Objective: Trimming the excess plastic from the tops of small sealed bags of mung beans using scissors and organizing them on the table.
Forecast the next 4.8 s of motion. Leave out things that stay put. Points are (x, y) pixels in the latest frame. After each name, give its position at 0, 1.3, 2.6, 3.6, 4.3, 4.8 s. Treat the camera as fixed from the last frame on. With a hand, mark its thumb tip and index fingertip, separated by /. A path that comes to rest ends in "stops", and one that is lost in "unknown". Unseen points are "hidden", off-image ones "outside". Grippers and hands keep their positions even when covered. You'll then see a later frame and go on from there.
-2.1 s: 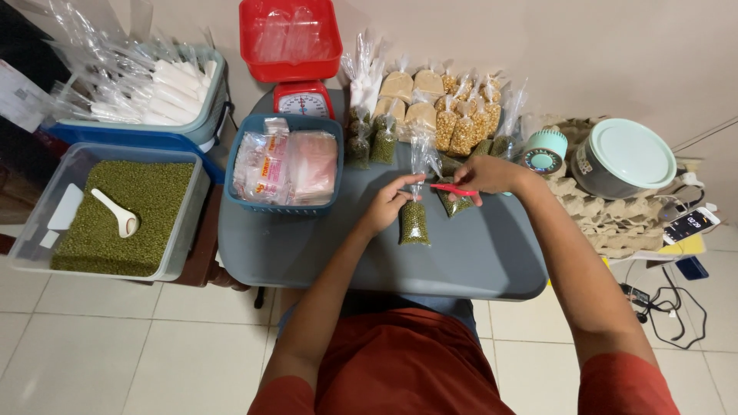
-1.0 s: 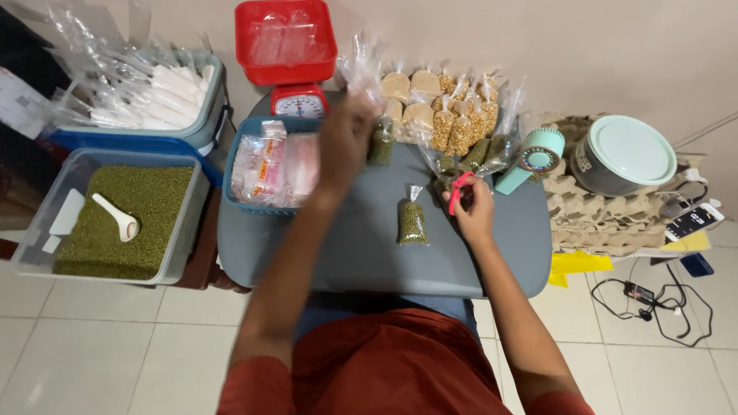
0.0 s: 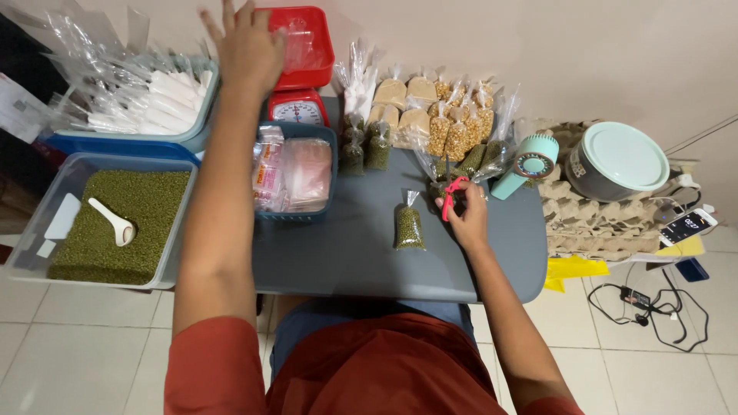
small bag of mung beans: (407, 226) (405, 214) hidden (402, 217) (387, 164) (382, 166)
left hand: (284, 28)/(271, 10) (423, 224)/(416, 194) (422, 220)/(405, 193) (415, 219)/(395, 202) (393, 175)/(389, 151) (383, 176)/(377, 147)
right hand: (438, 201)/(452, 188) (442, 194)/(459, 182) (444, 191)/(457, 183) stops

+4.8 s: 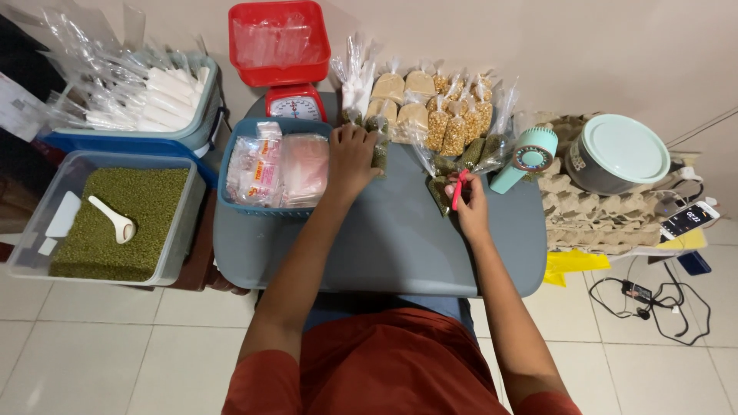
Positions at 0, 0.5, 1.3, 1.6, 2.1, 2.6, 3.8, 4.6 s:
small bag of mung beans: (439, 194) (439, 194) (430, 205) (421, 208) (419, 210) (411, 214) (405, 208) (414, 209)
left hand: (379, 170)/(373, 141) (371, 172)/(374, 121) (442, 219)/(435, 185) (431, 235)/(434, 199) (436, 236)/(431, 200) (425, 242)/(425, 203) (429, 213)/(418, 184) (431, 214)/(412, 180)

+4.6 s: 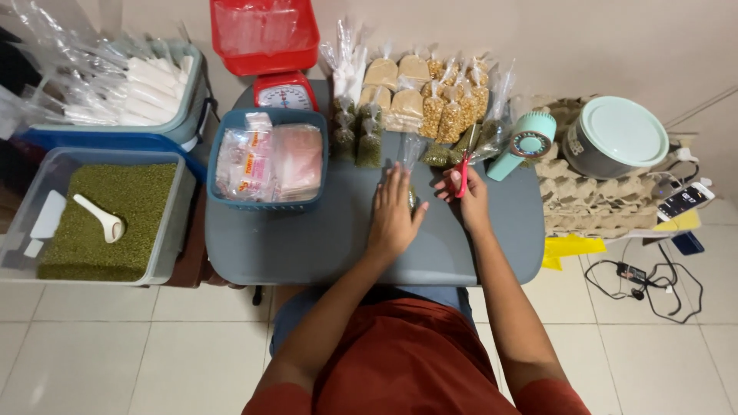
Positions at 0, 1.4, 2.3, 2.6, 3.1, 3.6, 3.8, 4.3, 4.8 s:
red-handled scissors: (464, 171) (428, 163) (433, 130) (438, 114) (433, 110) stops
small bag of mung beans: (409, 199) (403, 213) stops
left hand: (427, 204)/(406, 170) (403, 189)/(407, 178) (395, 183)/(409, 186) (394, 184)/(409, 187) (396, 186)/(412, 190) (396, 186)/(410, 191) (393, 184)/(407, 187) (398, 187)/(409, 186) (398, 188)/(410, 188)
right hand: (453, 169)/(445, 172) (404, 177)/(415, 168) (408, 145)/(420, 135) (411, 127)/(426, 117) (406, 121)/(420, 112) (405, 122)/(418, 113) (407, 121)/(419, 111) stops

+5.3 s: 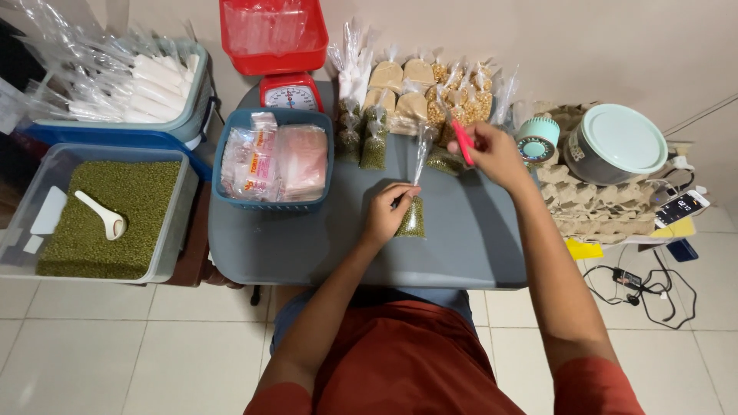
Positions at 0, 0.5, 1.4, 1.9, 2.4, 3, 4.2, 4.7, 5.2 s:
red-handled scissors: (460, 137) (460, 194) (450, 187) (450, 187) (451, 176) (448, 174) stops
small bag of mung beans: (411, 218) (412, 219) (416, 225) (415, 224) (415, 220) (415, 220) (414, 209) (409, 204) (405, 199)
clear plastic offcut: hidden hidden (424, 158) (420, 156) (401, 113) (264, 7) hidden hidden hidden
left hand: (411, 191)/(420, 189) (407, 191)/(418, 177) (410, 193)/(427, 175) (408, 190)/(425, 171) (390, 137)/(393, 133) (274, 35)/(260, 21) (442, 236)/(430, 198) (420, 210)/(423, 174) (406, 218)/(420, 186)
right hand: (452, 149)/(458, 139) (466, 207)/(467, 204) (459, 198)/(456, 195) (458, 197)/(455, 196) (441, 181)/(446, 177) (446, 181)/(444, 173) (441, 179)/(443, 170) stops

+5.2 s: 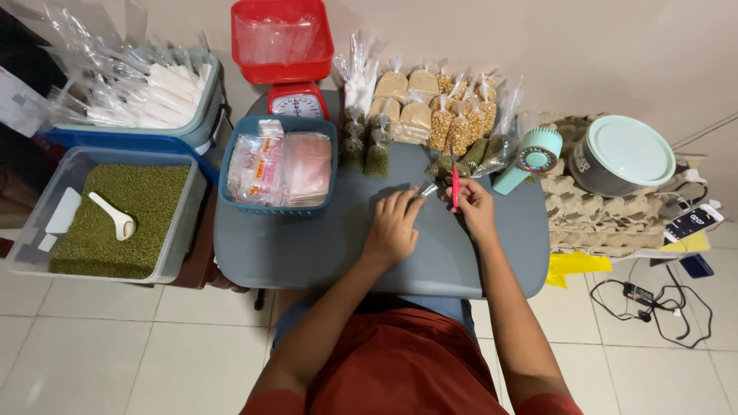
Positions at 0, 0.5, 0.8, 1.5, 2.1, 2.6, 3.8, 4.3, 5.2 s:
red-handled scissors: (454, 181) (455, 183) (456, 182) (456, 182) (457, 183) (460, 185) (460, 181) (460, 181) (438, 189)
small bag of mung beans: (409, 209) (416, 210) (415, 215) (412, 211) (409, 208) (417, 183) (412, 139) stops
small bag of mung beans: (443, 167) (443, 167) (443, 167) (443, 167) (443, 167) (443, 167) (443, 167) (443, 167) (446, 198)
left hand: (410, 228)/(424, 197) (416, 198)/(406, 182) (418, 202)/(419, 182) (432, 218)/(420, 187) (425, 212)/(398, 192) (428, 195)/(416, 174) (407, 116)/(411, 110) (398, 244)/(394, 224) (302, 290)/(286, 314)
right hand: (446, 187)/(448, 181) (446, 188)/(448, 181) (446, 188)/(449, 180) (447, 189)/(449, 180) (447, 189)/(449, 182) (451, 189)/(452, 182) (452, 186)/(452, 180) (454, 189)/(453, 181) (427, 198)/(447, 185)

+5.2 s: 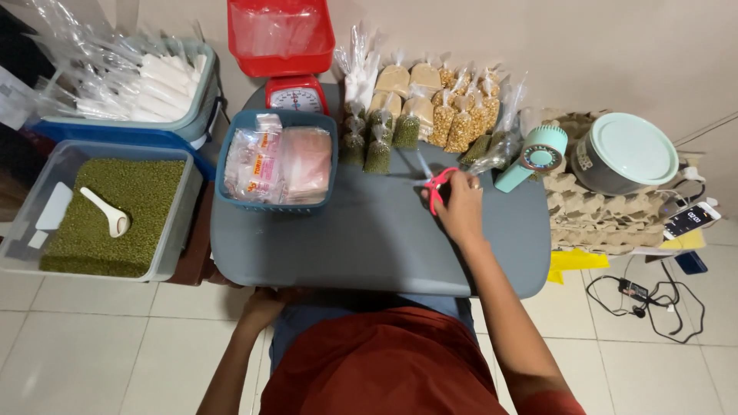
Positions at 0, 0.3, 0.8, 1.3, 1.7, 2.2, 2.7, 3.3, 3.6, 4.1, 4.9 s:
red-handled scissors: (435, 184) (422, 219) (465, 209) (449, 191) (458, 187) (469, 165) (469, 144) (464, 137) (468, 137) (477, 174) (473, 184)
small bag of mung beans: (443, 194) (430, 224) (419, 219) (419, 220) (419, 232) (421, 231) (423, 233) (422, 233) (423, 226) (420, 221) (418, 207)
left hand: (298, 285)/(281, 309) (304, 292)/(288, 309) (297, 308)/(285, 312) (382, 262)/(376, 259) (435, 209)/(425, 193) (434, 211)/(437, 204) (430, 204)/(437, 210) (428, 202)/(435, 211) (436, 218)/(437, 208) (444, 234)/(440, 197) (422, 215)/(423, 192)
right hand: (425, 194)/(444, 180) (407, 232)/(426, 216) (454, 203)/(464, 200) (430, 190)/(446, 186) (428, 192)/(442, 185) (440, 167)/(455, 163) (443, 148)/(456, 143) (438, 141)/(454, 137) (440, 136)/(458, 134) (458, 163)/(474, 164) (455, 174)/(468, 173)

